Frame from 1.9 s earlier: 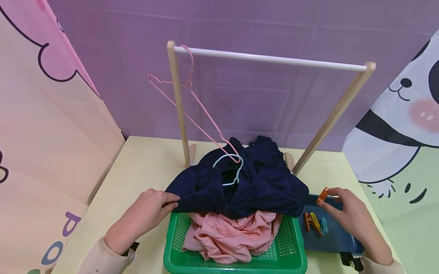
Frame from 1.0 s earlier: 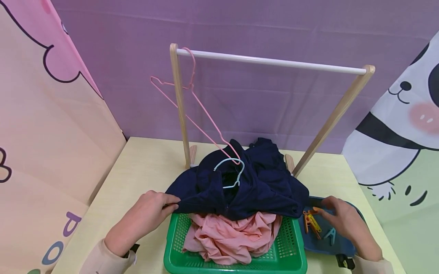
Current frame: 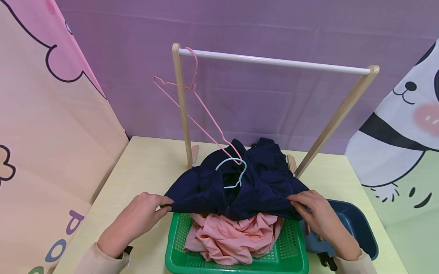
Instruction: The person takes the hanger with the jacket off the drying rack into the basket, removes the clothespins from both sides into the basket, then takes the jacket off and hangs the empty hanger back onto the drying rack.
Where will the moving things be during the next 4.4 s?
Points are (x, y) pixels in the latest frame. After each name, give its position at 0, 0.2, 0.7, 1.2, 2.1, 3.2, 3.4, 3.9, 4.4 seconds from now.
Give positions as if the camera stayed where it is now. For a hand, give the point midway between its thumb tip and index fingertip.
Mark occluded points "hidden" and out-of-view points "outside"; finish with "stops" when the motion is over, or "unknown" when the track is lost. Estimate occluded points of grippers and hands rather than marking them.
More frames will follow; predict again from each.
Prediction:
light blue wire hanger: (239, 184) (239, 184) (239, 184) (239, 184) (239, 184) (224, 179) (221, 178) (219, 175) (223, 180)
left hand: (168, 206) (170, 205) (181, 201) (195, 197) (203, 194) (189, 185) (187, 185) (185, 184) (189, 187)
right hand: (282, 201) (282, 200) (282, 200) (282, 200) (270, 196) (292, 201) (295, 202) (298, 205) (279, 186)

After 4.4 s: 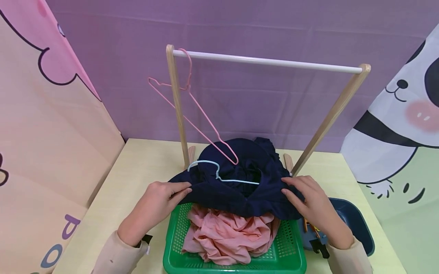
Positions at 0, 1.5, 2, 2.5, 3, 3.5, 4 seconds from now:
light blue wire hanger: (220, 180) (215, 172) (211, 165) (219, 169) (224, 175) (227, 175) (240, 177)
left hand: (186, 188) (181, 183) (177, 180) (184, 181) (188, 185) (190, 187) (191, 191)
right hand: (276, 185) (295, 193) (297, 195) (275, 204) (258, 182) (231, 174) (244, 171)

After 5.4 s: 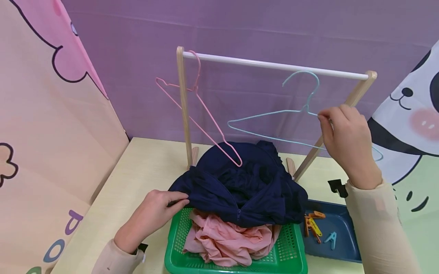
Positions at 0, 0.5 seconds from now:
light blue wire hanger: (304, 124) (282, 96)
right hand: (311, 116) (290, 87)

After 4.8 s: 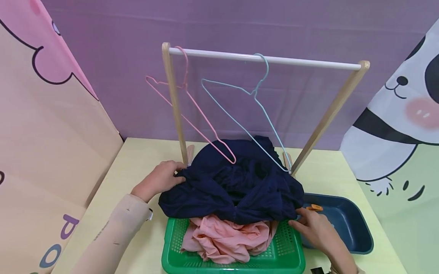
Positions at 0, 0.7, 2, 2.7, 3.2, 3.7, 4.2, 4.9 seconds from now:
navy blue jacket: (237, 184) (252, 190) (252, 193) (255, 194) (250, 207) (250, 206) (250, 206) (245, 205)
left hand: (182, 174) (217, 231) (221, 177) (226, 195) (208, 247) unknown

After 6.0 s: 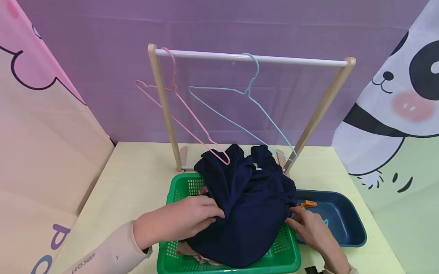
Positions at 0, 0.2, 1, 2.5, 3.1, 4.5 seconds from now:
left hand: (213, 216) (213, 229) (221, 226) (220, 188) (221, 240) (217, 169)

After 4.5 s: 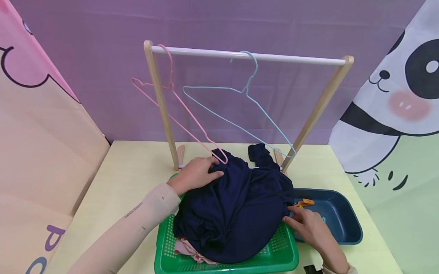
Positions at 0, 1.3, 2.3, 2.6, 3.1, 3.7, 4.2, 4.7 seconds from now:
left hand: (214, 168) (226, 226) (223, 216) (208, 174) (203, 197) (203, 226) (203, 224) (205, 174)

